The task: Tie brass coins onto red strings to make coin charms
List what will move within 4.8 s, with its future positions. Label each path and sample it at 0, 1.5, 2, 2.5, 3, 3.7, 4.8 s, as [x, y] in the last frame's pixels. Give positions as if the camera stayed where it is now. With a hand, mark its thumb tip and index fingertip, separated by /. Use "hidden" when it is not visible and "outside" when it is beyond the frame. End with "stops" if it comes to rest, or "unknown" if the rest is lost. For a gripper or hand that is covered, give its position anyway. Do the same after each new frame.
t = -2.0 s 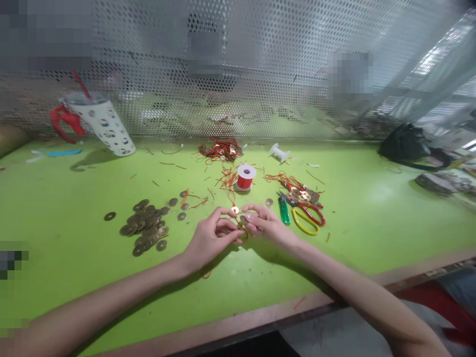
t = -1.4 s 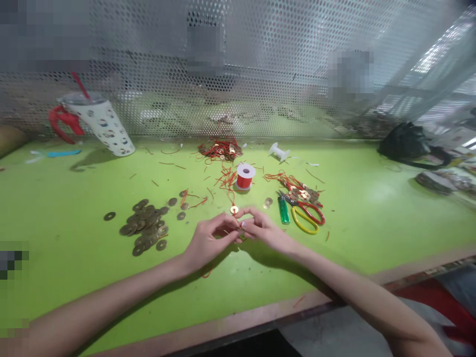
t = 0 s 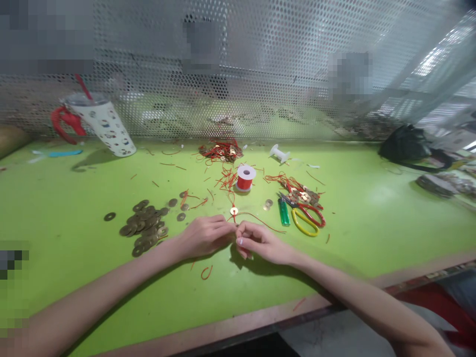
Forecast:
left hand: [234, 237]/[235, 238] [229, 233]/[237, 226] [229, 235]/[237, 228] [229, 237]/[234, 233] [229, 231]/[231, 229] [236, 240]/[237, 240] [236, 235]/[239, 236]
right hand: [237, 241]/[240, 245] [240, 232]/[239, 234] [239, 235]/[240, 239] [244, 229]/[246, 230] [251, 232]/[250, 234] [249, 218]/[250, 222] [244, 228]/[244, 233]

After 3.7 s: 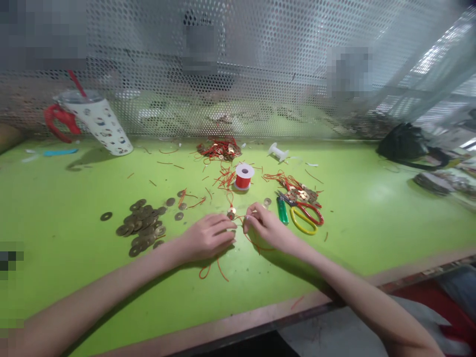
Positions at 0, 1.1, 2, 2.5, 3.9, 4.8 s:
left hand: [234, 239]/[235, 239] [234, 234]/[237, 235] [232, 227]/[235, 227] [233, 229]/[234, 229] [233, 233]/[237, 232] [244, 254]/[237, 253]
right hand: [248, 216]/[249, 221] [242, 227]/[243, 232] [242, 238]/[242, 239] [236, 233]/[236, 233] [238, 223]/[236, 225] [242, 201]/[244, 200]

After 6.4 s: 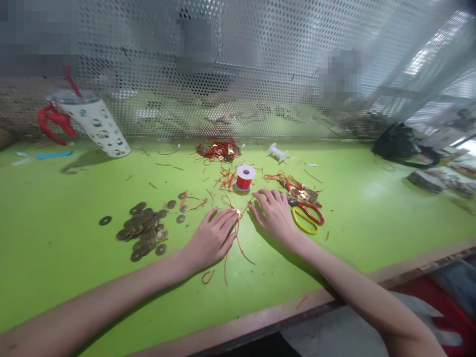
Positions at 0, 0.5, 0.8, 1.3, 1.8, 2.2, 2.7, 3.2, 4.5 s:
small looped red string scrap: [207, 278] [207, 278] [207, 278] [207, 278] [207, 278] [207, 278] [217, 282] stops
left hand: [237, 233]/[241, 216] [235, 238]/[231, 235] [225, 231]/[226, 234] [240, 254]/[233, 249] [221, 215]/[218, 218] [207, 230]/[213, 227] [210, 241]/[213, 245] [224, 225]/[221, 230] [227, 229]/[227, 232]
right hand: [251, 205]/[252, 195] [252, 206]/[251, 202] [237, 240]/[236, 241] [241, 227]/[244, 234] [245, 220]/[253, 236] [221, 264]/[221, 262] [227, 252]/[235, 252] [237, 234]/[236, 239] [234, 235]/[228, 234]

